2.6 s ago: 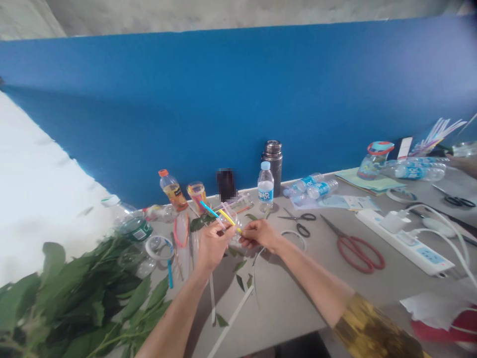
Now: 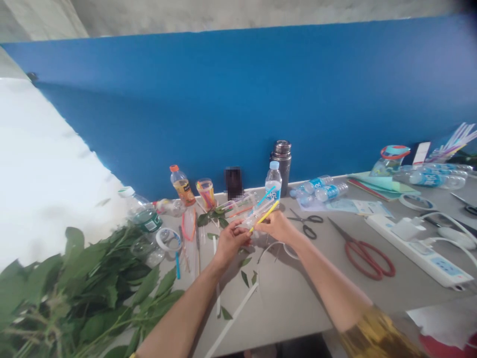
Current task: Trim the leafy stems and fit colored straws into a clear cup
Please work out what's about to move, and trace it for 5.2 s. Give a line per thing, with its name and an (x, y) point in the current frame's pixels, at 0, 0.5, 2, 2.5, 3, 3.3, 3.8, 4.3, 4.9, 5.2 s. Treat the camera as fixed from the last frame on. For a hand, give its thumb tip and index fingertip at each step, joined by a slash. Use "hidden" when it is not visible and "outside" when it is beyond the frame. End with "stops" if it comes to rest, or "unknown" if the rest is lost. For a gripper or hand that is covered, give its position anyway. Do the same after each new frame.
clear cup with blue and yellow straws: (254, 218) (254, 218) (248, 227) stops
left hand: (253, 232)/(244, 223) (253, 233)/(242, 222) (249, 235)/(248, 229) (249, 236)/(248, 231) (250, 235)/(248, 231) (248, 232)/(248, 228) (246, 232)/(250, 228) (240, 231)/(243, 216) (212, 224)/(216, 226) (219, 222)/(219, 226)
right hand: (257, 227)/(256, 228) (255, 231)/(253, 232) (250, 239)/(249, 235) (251, 239)/(253, 237) (252, 238)/(250, 233) (254, 233)/(251, 234) (253, 231)/(253, 236) (259, 222)/(253, 220) (263, 214)/(266, 224) (263, 215)/(266, 225)

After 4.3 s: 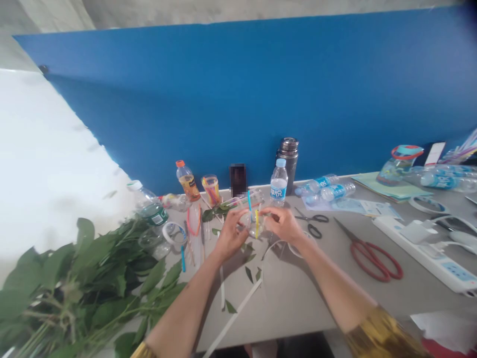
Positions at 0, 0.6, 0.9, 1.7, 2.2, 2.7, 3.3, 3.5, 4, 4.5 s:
purple straw: hidden hidden hidden hidden hidden hidden hidden hidden (207, 181) (247, 192)
left hand: (244, 228)/(248, 213) (216, 219)/(220, 221) (223, 218)/(223, 222) (221, 217)/(220, 224) (205, 201)/(208, 204) (203, 176)/(206, 178) (208, 181)/(212, 182) (208, 183)/(212, 182) (201, 172)/(205, 172) (222, 191)/(219, 189)
right hand: (264, 219)/(258, 217) (268, 212)/(270, 222) (268, 213)/(271, 223) (267, 213)/(269, 223) (268, 212)/(270, 222) (267, 211)/(270, 222) (267, 212)/(269, 221) (267, 212)/(269, 221) (268, 212)/(270, 221) (268, 209)/(265, 205)

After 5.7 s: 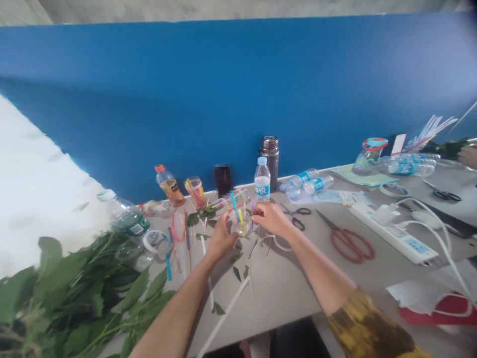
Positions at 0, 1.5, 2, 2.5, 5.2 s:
purple straw: (252, 216) (246, 217) (245, 217) (245, 216) (242, 219)
right hand: (254, 218)/(255, 220) (250, 223)/(250, 223) (249, 224)/(249, 223) (249, 225)/(249, 221) (249, 227)/(250, 231)

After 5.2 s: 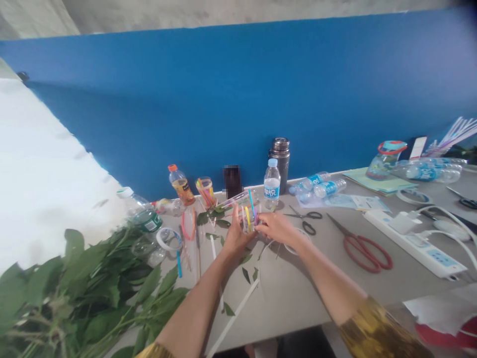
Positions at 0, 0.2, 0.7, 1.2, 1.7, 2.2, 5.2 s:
left hand: (257, 231)/(243, 204) (257, 232)/(250, 209) (257, 231)/(242, 207) (251, 230)/(240, 208) (248, 227)/(247, 215) (230, 222)/(233, 221) unknown
right hand: (259, 228)/(259, 232) (258, 228)/(258, 231) (257, 213)/(260, 217) (270, 215)/(263, 210) (270, 214)/(266, 212) (272, 213)/(268, 212) (270, 214)/(267, 217)

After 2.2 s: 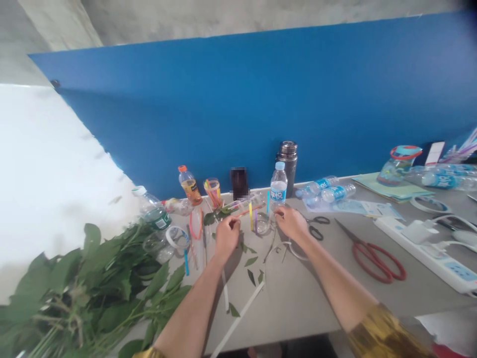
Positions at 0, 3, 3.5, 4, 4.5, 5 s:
orange straw: hidden hidden hidden hidden (212, 186) (210, 174)
small bunch of yellow and orange straws: hidden hidden hidden hidden (207, 176) (196, 155)

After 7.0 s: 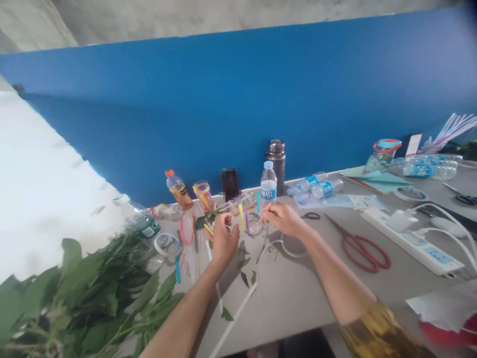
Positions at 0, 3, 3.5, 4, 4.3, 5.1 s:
orange straw: (265, 214) (256, 220) stops
left hand: (234, 226)/(232, 217) (256, 230)/(249, 211) (256, 230)/(249, 211) unknown
right hand: (264, 213)/(263, 222) (256, 220)/(253, 222) (256, 220)/(253, 222) (255, 221)/(252, 223) (253, 220)/(252, 222) (255, 217)/(253, 218)

